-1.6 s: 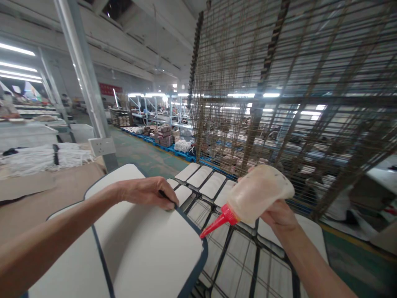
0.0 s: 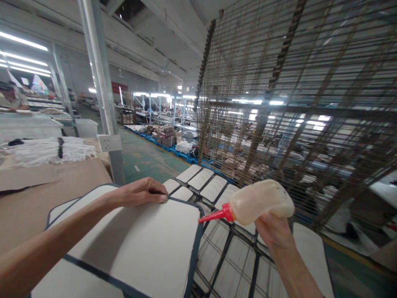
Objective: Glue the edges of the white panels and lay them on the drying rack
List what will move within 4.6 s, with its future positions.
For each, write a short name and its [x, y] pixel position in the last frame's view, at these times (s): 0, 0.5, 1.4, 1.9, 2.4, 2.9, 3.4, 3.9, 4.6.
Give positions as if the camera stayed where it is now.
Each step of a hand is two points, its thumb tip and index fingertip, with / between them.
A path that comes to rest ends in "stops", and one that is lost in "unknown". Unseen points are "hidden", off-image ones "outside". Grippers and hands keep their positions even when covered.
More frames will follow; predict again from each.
white panel with dark blue border: [133, 236] [131, 245] [128, 239] [125, 235] [139, 237] [155, 232] [155, 233] [160, 230] [172, 219]
glue bottle with red nozzle: [256, 203] [253, 211] [255, 219] [254, 219] [257, 213] [249, 197] [239, 201] [238, 207] [249, 215]
left hand: [169, 200]/[154, 205] [165, 199]/[152, 205] [162, 194]/[155, 204] [159, 192]/[152, 200] [161, 194]/[156, 197] [161, 196]/[157, 201] [162, 193]/[158, 197] [168, 184]/[164, 187] [177, 176]/[175, 179]
right hand: [262, 208]/[259, 182] [259, 215]/[256, 188] [261, 229]/[258, 193] [260, 225]/[256, 197] [256, 216]/[265, 198] [251, 199]/[260, 186] [244, 202]/[249, 186] [242, 208]/[244, 190] [254, 220]/[253, 194]

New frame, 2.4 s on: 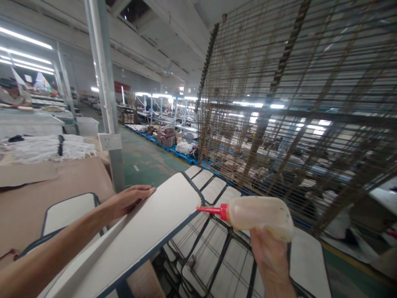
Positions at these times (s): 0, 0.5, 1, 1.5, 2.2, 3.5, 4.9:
white panel with dark blue border: [136, 238] [153, 233] [153, 234] [158, 231] [170, 220] [170, 208] [174, 193]
glue bottle with red nozzle: [256, 216] [248, 200] [238, 203] [237, 209] [247, 218] [244, 229] [243, 233]
left hand: [160, 195]/[154, 197] [160, 197]/[155, 201] [161, 194]/[156, 197] [167, 184]/[163, 187] [176, 177]/[174, 180] [171, 175]/[172, 176] [153, 179]/[157, 176]
right hand: [255, 219]/[264, 201] [250, 201]/[259, 188] [242, 205]/[248, 189] [240, 211]/[243, 193] [252, 223]/[252, 197] [249, 236]/[243, 206] [241, 239]/[255, 225]

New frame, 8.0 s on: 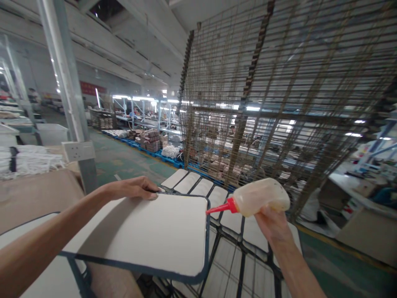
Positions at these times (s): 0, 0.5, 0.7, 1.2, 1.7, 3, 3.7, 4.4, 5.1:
white panel with dark blue border: [141, 233] [138, 232] [136, 233] [131, 230] [130, 227] [145, 238] [155, 231] [160, 228] [162, 221]
glue bottle with red nozzle: [257, 198] [261, 209] [262, 214] [263, 222] [266, 227] [262, 221] [249, 216] [239, 218] [234, 221]
left hand: [161, 198]/[166, 206] [157, 197]/[163, 204] [155, 197]/[162, 204] [150, 199]/[157, 204] [147, 195]/[148, 202] [152, 208]/[152, 218] [159, 204]/[160, 211] [164, 196]/[165, 204] [164, 188]/[165, 196]
right hand: [263, 202]/[262, 180] [269, 217]/[262, 188] [269, 222]/[259, 190] [269, 231]/[260, 201] [268, 235]/[265, 204] [259, 225]/[276, 205] [249, 219]/[257, 206] [239, 219]/[245, 205] [233, 223]/[244, 203]

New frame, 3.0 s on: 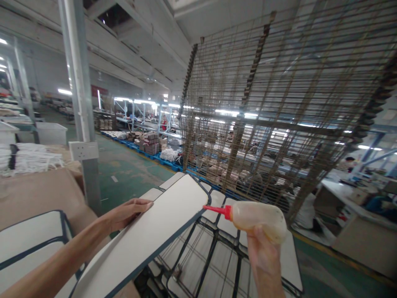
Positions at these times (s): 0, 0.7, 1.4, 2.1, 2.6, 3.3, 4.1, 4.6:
white panel with dark blue border: [148, 234] [156, 228] [162, 225] [164, 219] [165, 211] [163, 204] [176, 224] [180, 226]
glue bottle with red nozzle: [256, 219] [244, 216] [235, 217] [230, 220] [226, 225] [207, 247] [230, 206] [241, 197]
left hand: [155, 206]/[154, 216] [161, 202]/[161, 210] [166, 195]/[166, 203] [166, 188]/[166, 196] [167, 185]/[164, 191] [165, 180]/[159, 186] [177, 204]/[181, 199] [178, 205]/[184, 197]
right hand: [253, 222]/[269, 205] [244, 218]/[252, 206] [235, 217]/[241, 205] [230, 221]/[240, 204] [225, 227]/[233, 209] [216, 245]/[219, 222] [232, 209]/[238, 199] [243, 201]/[252, 192]

